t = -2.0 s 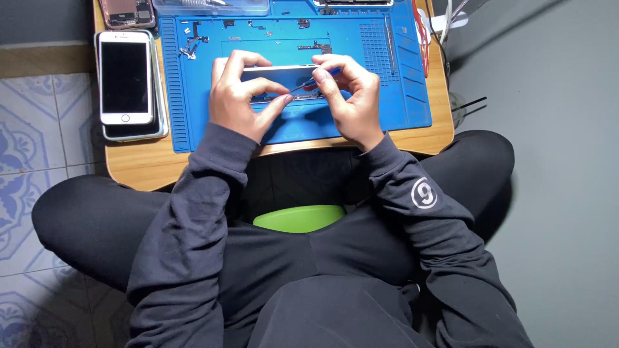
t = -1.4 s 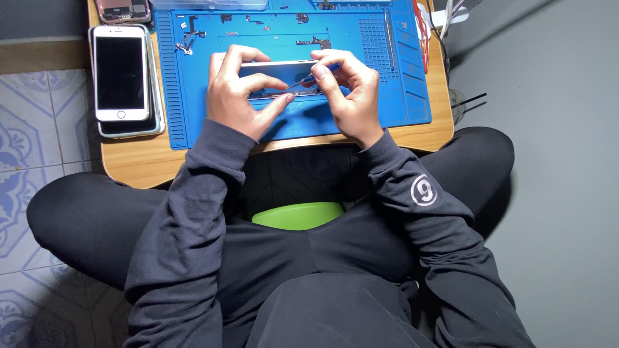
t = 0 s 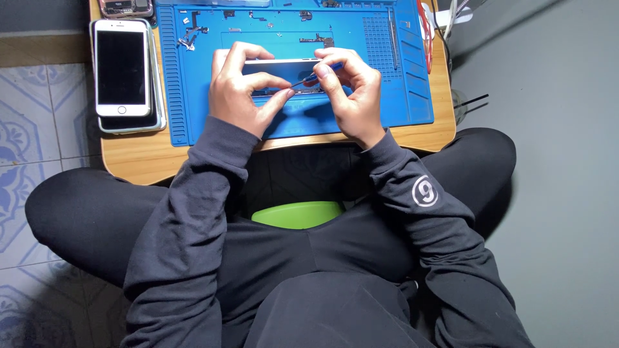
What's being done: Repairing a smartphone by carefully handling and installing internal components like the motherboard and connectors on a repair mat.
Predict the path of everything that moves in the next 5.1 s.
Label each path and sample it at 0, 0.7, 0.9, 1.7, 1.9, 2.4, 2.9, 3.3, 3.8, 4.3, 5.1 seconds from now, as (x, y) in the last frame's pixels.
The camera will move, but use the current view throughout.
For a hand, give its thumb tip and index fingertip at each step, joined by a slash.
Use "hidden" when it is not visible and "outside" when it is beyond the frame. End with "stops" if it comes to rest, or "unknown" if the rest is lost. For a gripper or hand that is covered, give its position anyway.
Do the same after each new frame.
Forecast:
left hand: (295, 86)/(288, 85) (294, 86)/(287, 86) (295, 87)/(287, 87) (295, 86)/(287, 89) (295, 85)/(287, 89) (291, 84)/(287, 90) (291, 85)/(289, 88) (292, 85)/(288, 89) (293, 86)/(289, 88) (294, 86)/(290, 87) (270, 94)/(269, 89)

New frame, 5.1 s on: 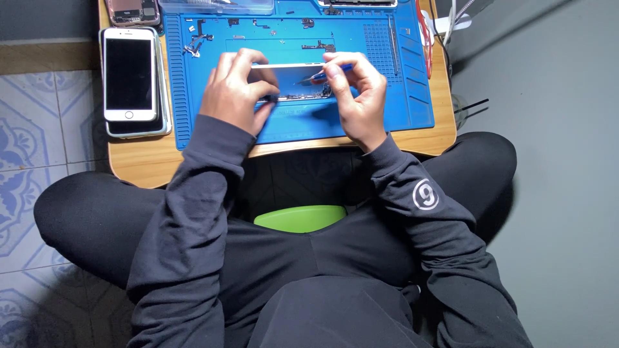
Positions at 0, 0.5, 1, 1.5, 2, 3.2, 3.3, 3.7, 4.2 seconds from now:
small blue screwdriver: (327, 73) (328, 71) (336, 69) (325, 75) (321, 74) (289, 76) stops
left hand: (273, 99)/(272, 94) (257, 99)/(269, 90) (259, 95)/(263, 87) (260, 94)/(259, 90) (263, 95)/(256, 75) (268, 100)/(271, 56) stops
right hand: (330, 68)/(326, 69) (326, 68)/(331, 61) (328, 68)/(361, 28) (318, 73)/(336, 49) (313, 77)/(328, 48) (281, 80)/(294, 59) (281, 80)/(294, 59) (280, 81)/(292, 61) (278, 82)/(291, 64)

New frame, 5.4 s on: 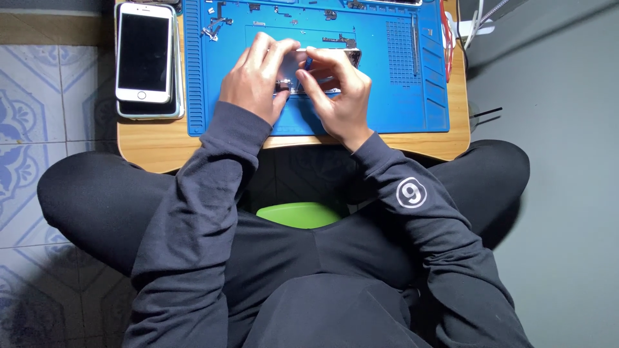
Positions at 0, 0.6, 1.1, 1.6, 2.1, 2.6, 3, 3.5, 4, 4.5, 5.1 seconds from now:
right hand: (300, 71)/(308, 52) (292, 70)/(299, 53) (297, 64)/(302, 56) (299, 60)/(306, 58) (302, 61)/(297, 52) (301, 65)/(303, 56) (301, 73)/(297, 60) (299, 65)/(297, 53) (297, 70)/(295, 58) (297, 67)/(302, 59) (297, 66)/(304, 63)

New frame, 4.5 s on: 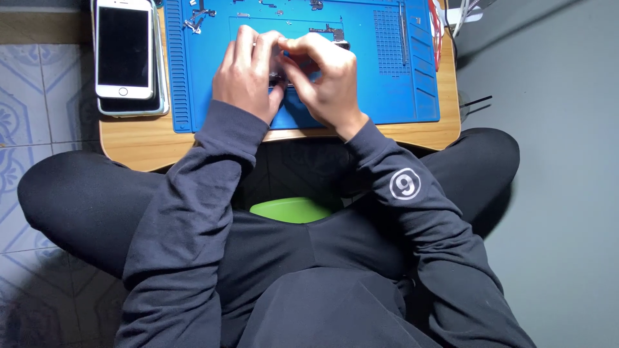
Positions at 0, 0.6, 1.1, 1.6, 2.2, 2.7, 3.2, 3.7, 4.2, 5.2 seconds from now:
small blue screwdriver: hidden hidden hidden hidden hidden (288, 63) (290, 64) (293, 60) (310, 74) hidden
left hand: (277, 81)/(277, 41) (275, 83)/(276, 45) (274, 81)/(276, 44) (274, 77)/(277, 44) (278, 79)/(278, 43) (276, 79)/(278, 44) (278, 78)/(278, 42) (268, 80)/(278, 33) (267, 79)/(273, 22) (284, 78)/(277, 6)
right hand: (282, 58)/(286, 49) (281, 57)/(289, 53) (281, 57)/(287, 52) (284, 58)/(287, 52) (289, 62)/(290, 50) (286, 58)/(291, 52) (288, 56)/(292, 47) (288, 55)/(294, 38) (311, 80)/(301, 70) (297, 81)/(302, 85)

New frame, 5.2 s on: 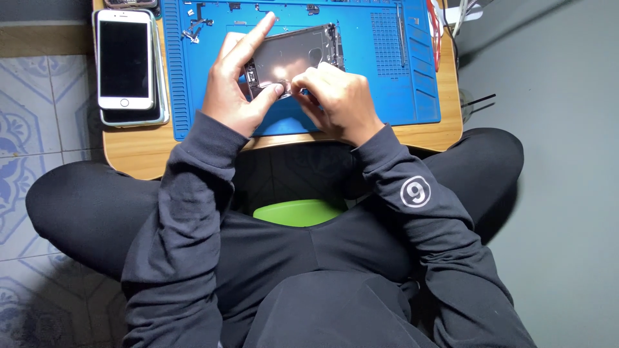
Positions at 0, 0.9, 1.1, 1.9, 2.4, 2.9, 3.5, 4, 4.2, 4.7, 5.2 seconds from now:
silver phone rear housing: (291, 62) (278, 70) stops
left hand: (280, 85)/(271, 15) (257, 85)/(241, 52) (257, 86)/(245, 57) (281, 92)/(274, 88) (308, 93)/(293, 91) (363, 144)/(342, 139) (185, 3)/(180, 8) (167, 4)/(175, 14) (164, 2)/(173, 14) outside/(173, 12) outside/(199, 9)
right hand: (294, 87)/(299, 91) (283, 95)/(284, 93) (284, 93)/(287, 91) outside outside (316, 72)/(310, 62) (395, 20)/(399, 21) (394, 13)/(397, 15) (396, 12)/(398, 14) (402, 9)/(403, 7) (386, 12)/(386, 14)

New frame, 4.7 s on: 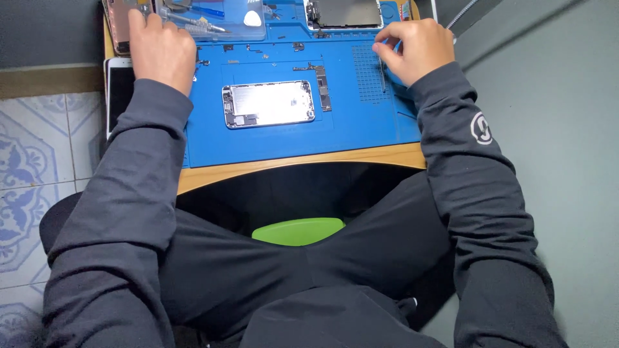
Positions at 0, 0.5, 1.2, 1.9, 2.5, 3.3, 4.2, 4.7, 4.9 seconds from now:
left hand: (172, 43)/(175, 54) (201, 43)/(196, 52) (293, 99)/(300, 110) (294, 100)/(305, 105) (294, 99)/(298, 100) (296, 99)/(297, 97) (295, 99)/(293, 101) (295, 101)/(296, 102) (295, 105)/(296, 103)
right hand: (378, 42)/(379, 40) (362, 47)/(362, 48) (295, 100)/(297, 98) (296, 102)/(297, 97) (296, 99)/(295, 97) (297, 97)/(297, 96) (295, 99)/(296, 99) (298, 101)/(296, 100) (295, 105)/(298, 106)

